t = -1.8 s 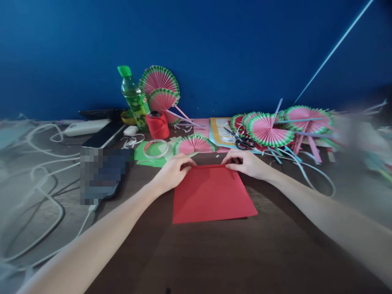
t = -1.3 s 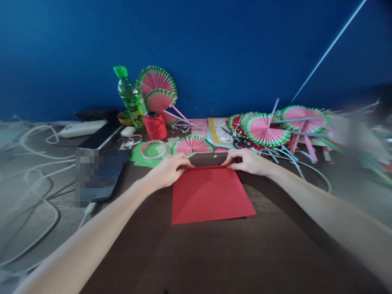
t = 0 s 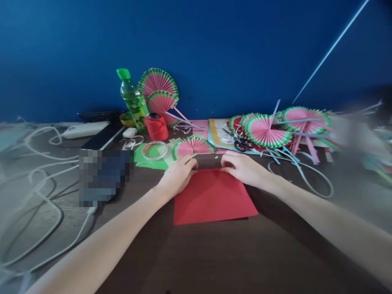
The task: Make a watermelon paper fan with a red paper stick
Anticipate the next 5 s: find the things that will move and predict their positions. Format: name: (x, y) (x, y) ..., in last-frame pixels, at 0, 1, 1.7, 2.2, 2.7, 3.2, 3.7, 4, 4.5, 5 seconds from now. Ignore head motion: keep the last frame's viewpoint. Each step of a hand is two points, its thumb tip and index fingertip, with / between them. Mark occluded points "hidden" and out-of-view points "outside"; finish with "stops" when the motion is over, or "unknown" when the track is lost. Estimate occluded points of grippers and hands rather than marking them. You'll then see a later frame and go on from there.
red paper sheet: (213, 196) (206, 189) (206, 187) (205, 188) (205, 188) (205, 185) (207, 183) stops
left hand: (195, 169)/(196, 171) (188, 166)/(192, 169) (190, 166)/(193, 166) (187, 166)/(192, 167) (186, 166)/(191, 168) (189, 166)/(190, 167) (191, 169)/(195, 171) (191, 167)/(194, 166) (185, 164)/(190, 166) (187, 166)/(189, 169)
right hand: (222, 169)/(223, 170) (224, 166)/(220, 172) (221, 167)/(219, 167) (226, 165)/(220, 170) (228, 172)/(222, 178) (224, 165)/(222, 166) (231, 166)/(222, 170) (225, 164)/(221, 166) (225, 164)/(221, 167) (227, 167)/(220, 170)

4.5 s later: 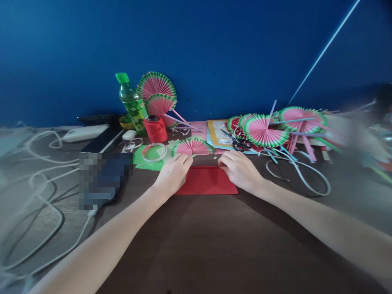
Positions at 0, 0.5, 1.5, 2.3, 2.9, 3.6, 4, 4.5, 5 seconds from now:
red paper sheet: (205, 180) (204, 181) (203, 179) (205, 177) (204, 176) (203, 175) (203, 177) (207, 173) (208, 172)
right hand: (223, 164)/(220, 168) (225, 167)/(219, 171) (222, 167)/(223, 171) (222, 164)/(223, 168) (222, 166)/(224, 167) (220, 171)/(222, 175) (220, 172)/(222, 174) (226, 165)/(226, 165) (228, 167)/(226, 173)

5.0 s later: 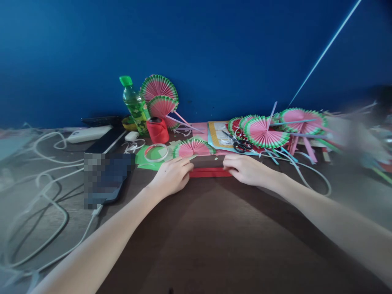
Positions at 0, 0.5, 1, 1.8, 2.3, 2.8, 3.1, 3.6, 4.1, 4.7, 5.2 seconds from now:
red paper sheet: (209, 172) (208, 172) (208, 172) (207, 172) (207, 172) (208, 170) (204, 169) (203, 171) (202, 165) stops
white tape roll: (156, 153) (156, 153) (156, 153) (156, 153) (156, 153) (156, 153) (156, 153) (156, 153) (156, 152) (204, 165) (206, 171)
left hand: (187, 171)/(189, 172) (188, 168)/(190, 169) (187, 167)/(189, 170) (191, 171)/(192, 172) (191, 169)/(191, 172) (192, 171)/(203, 169) (199, 174)/(199, 173) (189, 169)/(194, 170) (161, 158)/(161, 155) (207, 170)/(205, 166) (217, 184)/(215, 169)
right hand: (229, 168)/(227, 174) (225, 168)/(227, 167) (230, 166)/(228, 171) (225, 171)/(225, 170) (226, 170)/(225, 171) (225, 168)/(215, 169) (211, 181)/(200, 171) (217, 171)/(212, 170) (223, 162)/(218, 163) (219, 177)/(212, 161) (219, 176)/(210, 168)

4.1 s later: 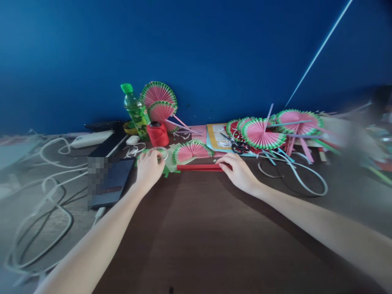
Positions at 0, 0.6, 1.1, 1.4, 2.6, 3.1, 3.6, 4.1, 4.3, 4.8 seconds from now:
white tape roll: (157, 155) (202, 167) (203, 173) (202, 174) (199, 174) (199, 172) (202, 171) stops
left hand: (161, 161)/(161, 159) (204, 172)/(203, 168) (215, 185)/(213, 171) (214, 183)/(213, 173) (211, 183)/(209, 182) (206, 181)/(207, 182) (206, 182)/(204, 189) (207, 177)/(208, 179) (209, 181)/(210, 178) (210, 185)/(212, 174)
right hand: (221, 164)/(216, 165) (216, 179)/(209, 163) (217, 177)/(207, 171) (217, 180)/(213, 181) (212, 180)/(213, 181) (212, 180)/(211, 180) (212, 179)/(213, 182) (213, 178)/(213, 181) (214, 179)/(214, 182) (215, 181)/(214, 182)

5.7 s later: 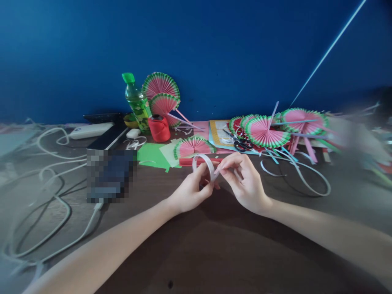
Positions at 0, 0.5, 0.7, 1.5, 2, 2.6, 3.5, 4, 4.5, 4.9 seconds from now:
white tape roll: (203, 169) (205, 167) (207, 168) (211, 169) (206, 167) (204, 170) (220, 179) (218, 184) (219, 182) (188, 147)
short white tape strip: hidden hidden hidden hidden hidden hidden hidden hidden (214, 191) (204, 205)
left hand: (214, 186)/(221, 169) (213, 175)/(217, 159) (213, 175)/(220, 162) (212, 173)/(216, 178) (209, 173)/(211, 170) (210, 173)/(209, 161) (210, 175)/(214, 177) (209, 175)/(209, 179) (207, 173)/(205, 177) (186, 141)/(184, 152)
right hand: (223, 170)/(225, 170) (222, 186)/(222, 186) (223, 187)/(221, 186) (223, 176)/(226, 175) (223, 183)/(225, 179) (219, 191)/(224, 186) (232, 152)/(239, 151) (230, 161)/(236, 158) (230, 225)/(220, 248) (212, 199)/(208, 193)

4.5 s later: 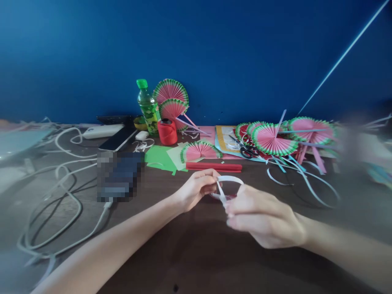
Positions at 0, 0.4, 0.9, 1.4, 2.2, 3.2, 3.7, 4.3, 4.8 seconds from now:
red paper sheet: (214, 167) (214, 167) (214, 167) (217, 170) (221, 177) stops
white tape roll: (228, 188) (198, 152) (175, 158) (170, 160) stops
short white tape strip: (223, 196) (213, 210) (216, 173) (219, 173) (223, 176) (219, 182) stops
left hand: (215, 178)/(213, 181) (196, 146)/(194, 156) (187, 157)/(188, 156) (210, 176)/(208, 175) (214, 179)/(216, 173) (211, 189)/(216, 183) (210, 188)/(216, 182) (214, 197)/(217, 185) (215, 197)/(216, 183)
right hand: (240, 230)/(232, 251) (221, 204)/(218, 198) (225, 166)/(230, 159) (226, 165)/(230, 156) (225, 169)/(229, 159) (219, 181)/(222, 167) (218, 182)/(221, 169) (217, 184)/(220, 171) (223, 178)/(223, 170)

